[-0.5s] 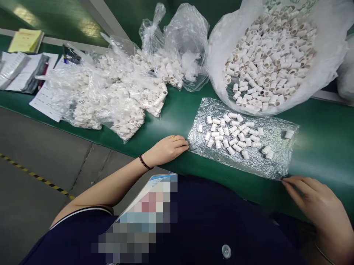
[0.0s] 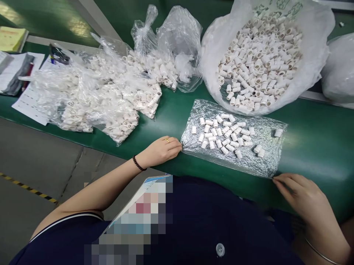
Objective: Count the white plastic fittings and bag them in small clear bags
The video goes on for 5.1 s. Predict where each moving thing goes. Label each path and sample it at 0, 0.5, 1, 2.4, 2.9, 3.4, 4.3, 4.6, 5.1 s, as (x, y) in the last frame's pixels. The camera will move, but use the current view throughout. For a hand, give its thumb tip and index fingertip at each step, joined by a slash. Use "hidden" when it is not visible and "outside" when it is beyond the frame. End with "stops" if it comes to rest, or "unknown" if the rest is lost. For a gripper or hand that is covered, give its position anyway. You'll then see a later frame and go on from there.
single white plastic fitting: (279, 133) (279, 133) (276, 142) hidden hidden hidden hidden hidden hidden
handful of white plastic fittings: hidden hidden hidden hidden hidden (228, 90) (234, 80) (270, 95) (236, 164)
left hand: (180, 150)/(182, 150) (176, 159)/(178, 159) (231, 191)/(238, 195) (242, 195)/(244, 197) (242, 195)/(244, 196) (242, 196)/(245, 195) (243, 194)/(241, 201) (249, 195)/(248, 201) (235, 145)/(247, 160)
right hand: (276, 182)/(274, 181) (274, 187)/(271, 187) (277, 144)/(273, 138) (223, 95)/(223, 82) (222, 94)/(223, 84) (224, 93)/(225, 89) (228, 80)/(231, 82) (285, 58)/(265, 72) (228, 164)/(227, 158)

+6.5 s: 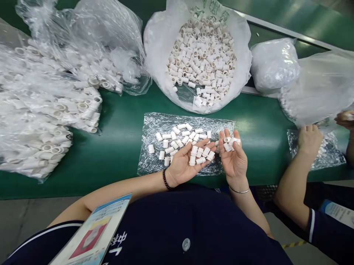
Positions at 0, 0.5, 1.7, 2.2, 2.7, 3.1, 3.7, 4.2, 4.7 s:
handful of white plastic fittings: (231, 143) (230, 144) (238, 143) (228, 144) (214, 148) hidden hidden hidden hidden
handful of white plastic fittings: (201, 155) (201, 155) (137, 126) (148, 126) (153, 140) hidden hidden hidden hidden
left hand: (192, 141)/(207, 139) (192, 142)/(208, 140) (110, 116)/(134, 107) (124, 116)/(145, 109) (130, 120)/(152, 113) (136, 122)/(151, 113) (160, 120)/(173, 115) (151, 114)/(164, 113) (152, 107)/(158, 107)
right hand: (234, 140)/(235, 132) (243, 137)/(234, 134) (260, 143)/(245, 135) (252, 144)/(235, 135) (226, 150)/(219, 136) (229, 146)/(224, 133) (228, 144)/(220, 133) (219, 138)/(218, 133) (216, 138)/(216, 138)

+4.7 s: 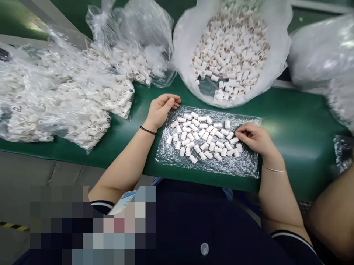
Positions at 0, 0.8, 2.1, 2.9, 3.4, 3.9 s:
left hand: (174, 97)/(179, 98) (172, 97)/(172, 97) (177, 102)/(174, 104) (178, 103)/(177, 105) (179, 108)/(177, 109) (178, 107)/(177, 104)
right hand: (236, 135)/(235, 136) (240, 119)/(238, 120) (251, 119)/(254, 119) (253, 116)/(256, 119) unknown

